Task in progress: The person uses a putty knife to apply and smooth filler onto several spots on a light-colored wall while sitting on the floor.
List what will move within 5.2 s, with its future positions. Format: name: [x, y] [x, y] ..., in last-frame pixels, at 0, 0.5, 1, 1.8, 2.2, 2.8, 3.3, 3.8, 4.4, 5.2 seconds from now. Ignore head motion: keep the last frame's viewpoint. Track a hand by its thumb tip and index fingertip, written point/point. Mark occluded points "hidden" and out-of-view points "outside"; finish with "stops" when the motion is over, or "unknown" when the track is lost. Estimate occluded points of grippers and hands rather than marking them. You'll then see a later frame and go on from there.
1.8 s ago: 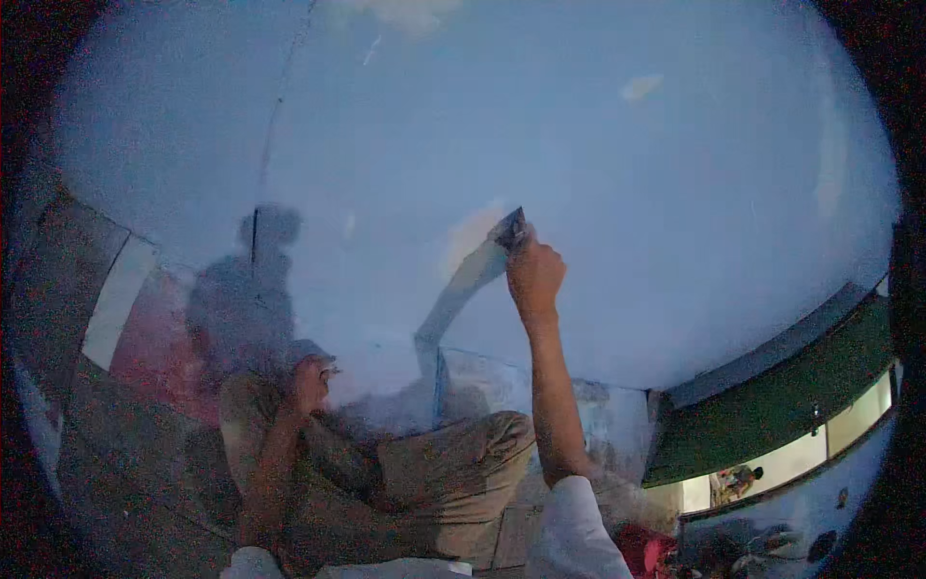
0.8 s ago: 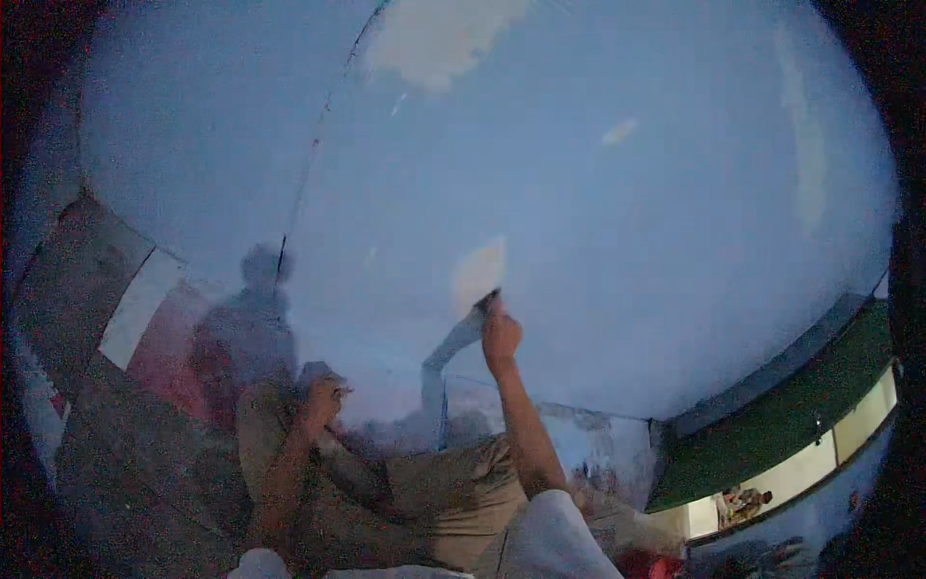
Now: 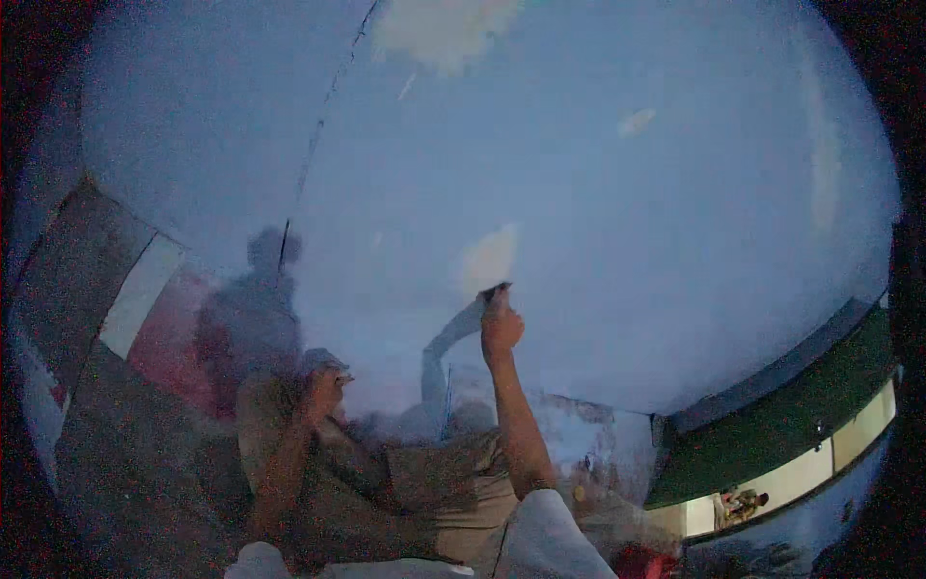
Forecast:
flat putty knife: [496, 294] [499, 309] [492, 271] [488, 297] [458, 268] [467, 297] [478, 339] [491, 266] [501, 274] [495, 273]
cigarette: [344, 378] [341, 376] [332, 373] [327, 373] [297, 375] [314, 377] [338, 375] [319, 369] [331, 368] [323, 375]
left hand: [334, 384]/[337, 369] [331, 379]/[335, 363] [318, 375]/[324, 361] [318, 377]/[321, 362] [304, 395]/[306, 377] [309, 376]/[306, 367] [332, 375]/[332, 364] [318, 372]/[316, 355] [322, 370]/[321, 352] [324, 378]/[323, 362]
right hand: [492, 303]/[506, 290] [490, 303]/[486, 312] [489, 262]/[487, 265] [483, 291]/[479, 291] [468, 273]/[466, 281] [459, 291]/[459, 298] [471, 334]/[477, 338] [483, 261]/[489, 278] [492, 275]/[503, 288] [486, 274]/[493, 286]

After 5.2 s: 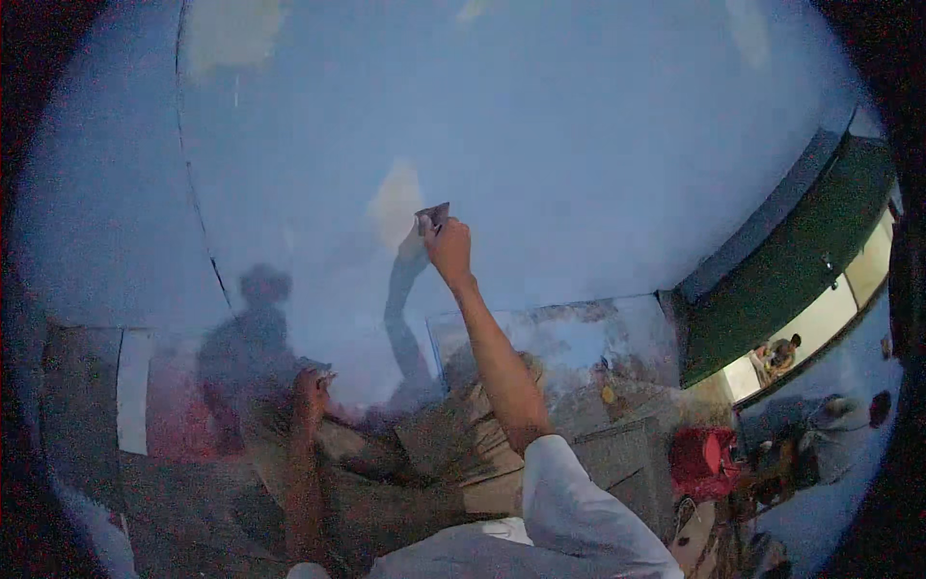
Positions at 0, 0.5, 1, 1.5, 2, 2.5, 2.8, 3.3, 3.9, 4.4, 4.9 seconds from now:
flat putty knife: [433, 216] [445, 234] [451, 228] [455, 225] [444, 225] [448, 216] [459, 229] [460, 204] [452, 198] [452, 209] [465, 244]
cigarette: [327, 376] [334, 373] [338, 371] [347, 371] [335, 381] [335, 374] [341, 373] [340, 375] [342, 377] [336, 373] [348, 367]
left hand: [329, 378]/[322, 364] [333, 375]/[326, 363] [339, 374]/[333, 363] [346, 372]/[345, 367] [333, 383]/[332, 377] [333, 376]/[333, 372] [337, 374]/[335, 371] [337, 379]/[335, 373] [338, 381]/[338, 371] [337, 380]/[333, 371] [344, 372]/[340, 365]
right hand: [423, 220]/[436, 228] [433, 234]/[445, 243] [437, 229]/[446, 240] [443, 226]/[450, 229] [439, 228]/[442, 235] [438, 222]/[448, 226] [447, 233]/[457, 237] [448, 208]/[457, 217] [440, 196]/[449, 211] [438, 209]/[443, 218] [454, 242]/[456, 250]

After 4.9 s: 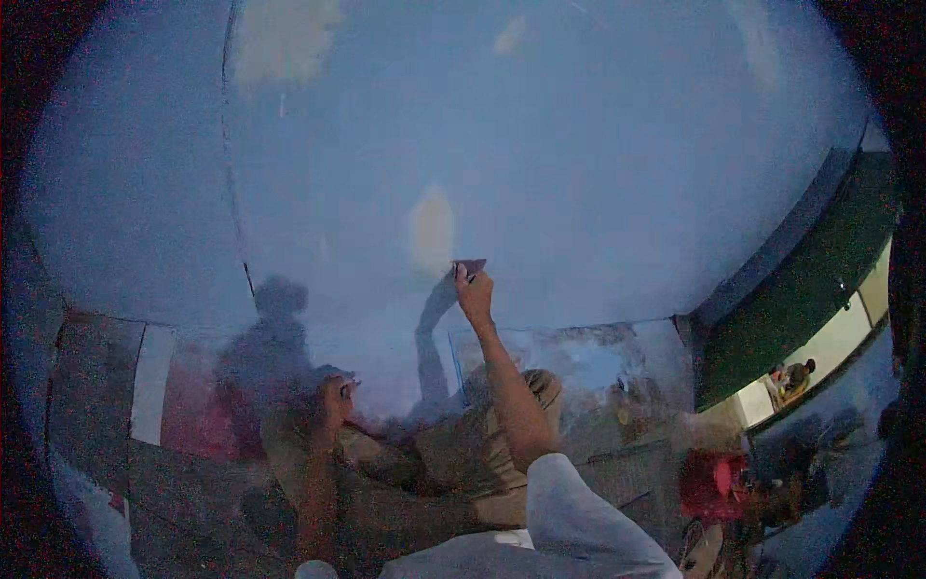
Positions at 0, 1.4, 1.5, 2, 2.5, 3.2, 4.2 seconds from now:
flat putty knife: [470, 269] [451, 283] [457, 300] [432, 253] [448, 270] [420, 263] [400, 225]
left hand: [347, 390]/[344, 382] [343, 394]/[340, 386] [345, 392]/[343, 384] [333, 393]/[329, 382] [325, 396]/[321, 386] [312, 403]/[307, 392] [299, 394]/[295, 383]
right hand: [460, 268]/[462, 275] [444, 286]/[451, 283] [445, 304]/[455, 306] [427, 257]/[438, 267] [441, 270]/[447, 280] [408, 264]/[413, 271] [393, 229]/[394, 230]

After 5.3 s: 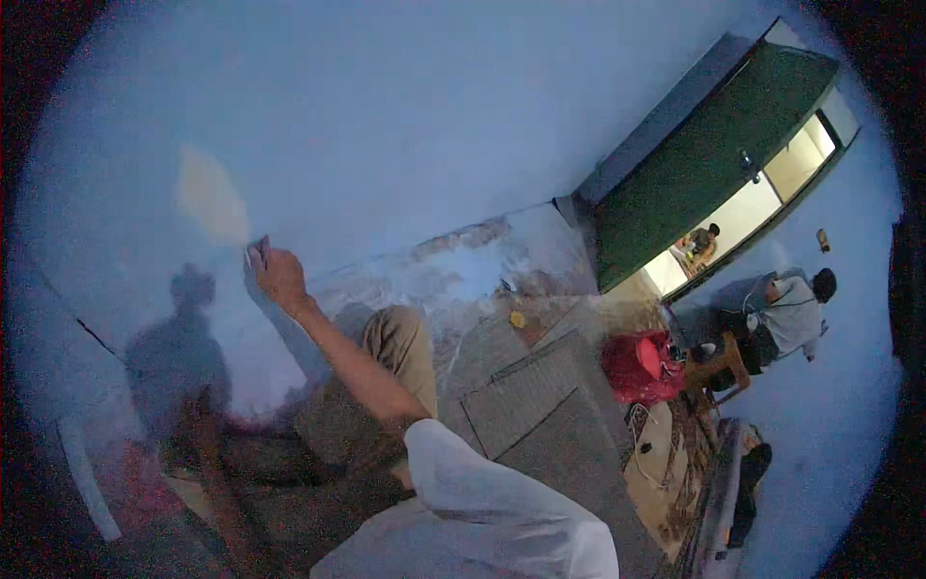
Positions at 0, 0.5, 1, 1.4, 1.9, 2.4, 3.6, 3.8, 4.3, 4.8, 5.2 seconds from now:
flat putty knife: [258, 248] [258, 244] [248, 244] [255, 212] [272, 247] [278, 285] [206, 252] [213, 247] [218, 263] [201, 196] [261, 304]
cigarette: hidden hidden hidden [224, 401] [224, 399] [225, 396] [215, 392] [216, 390] [220, 393] [219, 393] [226, 376]
left hand: [206, 404]/[199, 394] [206, 401]/[199, 390] [205, 401]/[198, 391] [218, 409]/[210, 399] [218, 409]/[210, 395] [223, 400]/[216, 390] [218, 397]/[210, 381] [217, 395]/[209, 380] [220, 397]/[211, 386] [217, 398]/[214, 387] [223, 389]/[218, 380]
right hand: [251, 252]/[262, 255] [250, 250]/[263, 247] [240, 260]/[243, 250] [240, 227]/[260, 235] [260, 253]/[271, 248] [270, 282]/[279, 271] [204, 260]/[215, 256] [206, 254]/[222, 259] [218, 276]/[226, 270] [195, 216]/[208, 213] [259, 318]/[260, 316]

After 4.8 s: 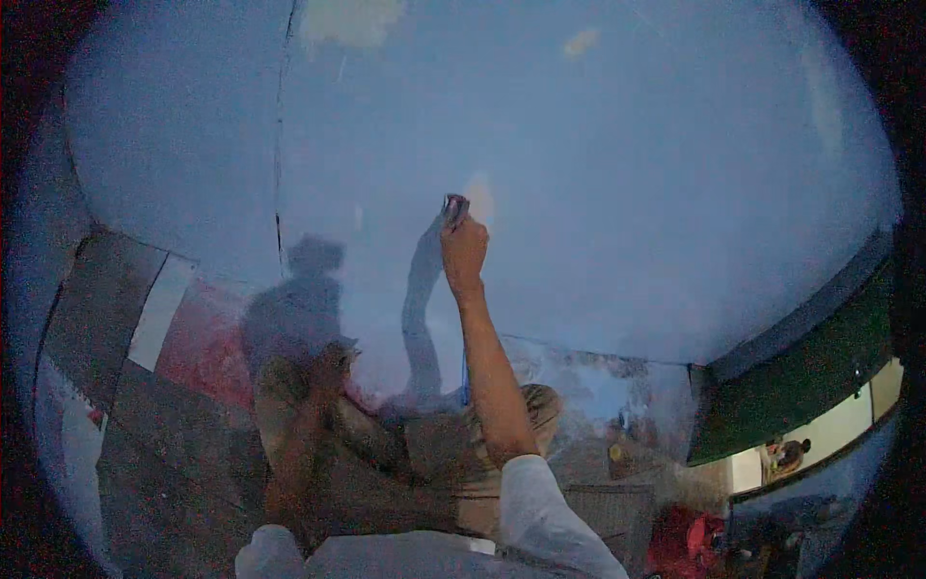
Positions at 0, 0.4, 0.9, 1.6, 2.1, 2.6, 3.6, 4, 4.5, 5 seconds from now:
flat putty knife: [456, 208] [429, 315] [403, 356] [397, 352] [392, 362] [397, 357] [431, 363] [436, 363] [419, 372] [427, 364]
cigarette: [352, 355] [358, 346] [331, 359] [343, 353] [324, 361] [327, 353] [362, 358] [371, 357] [358, 368] [363, 368]
left hand: [348, 358]/[350, 348] [348, 354]/[348, 345] [325, 368]/[324, 352] [342, 354]/[346, 351] [316, 372]/[320, 359] [320, 371]/[325, 357] [353, 367]/[350, 353] [359, 366]/[361, 355] [353, 380]/[361, 366] [359, 379]/[363, 362]
right hand: [444, 219]/[452, 224] [421, 323]/[422, 323] [405, 358]/[407, 345] [399, 363]/[410, 370] [397, 376]/[400, 373] [400, 372]/[404, 367] [427, 368]/[426, 369] [432, 377]/[435, 371] [416, 388]/[425, 381] [430, 375]/[438, 369]

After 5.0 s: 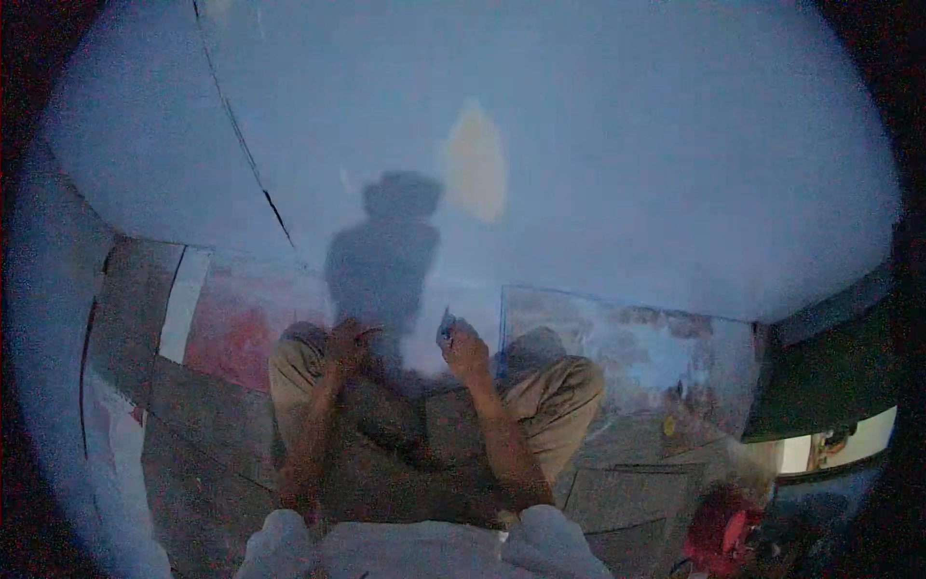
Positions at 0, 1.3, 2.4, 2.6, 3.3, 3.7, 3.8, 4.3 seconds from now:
flat putty knife: [446, 324] [502, 153] [428, 239] [423, 197] [416, 215] [406, 174] [422, 211] [428, 123]
cigarette: [373, 330] [349, 330] [359, 318] [354, 321] [355, 322] [351, 324] [364, 322] [349, 318]
left hand: [369, 342]/[373, 324] [355, 345]/[350, 321] [357, 329]/[357, 309] [352, 335]/[353, 315] [354, 336]/[360, 319] [347, 331]/[351, 321] stops
right hand: [447, 338]/[459, 330] [485, 157]/[498, 185] [421, 243]/[431, 245] [417, 207]/[429, 196] [407, 223]/[423, 232] [405, 189]/[416, 182] [414, 222]/[424, 216] [415, 145]/[431, 141]

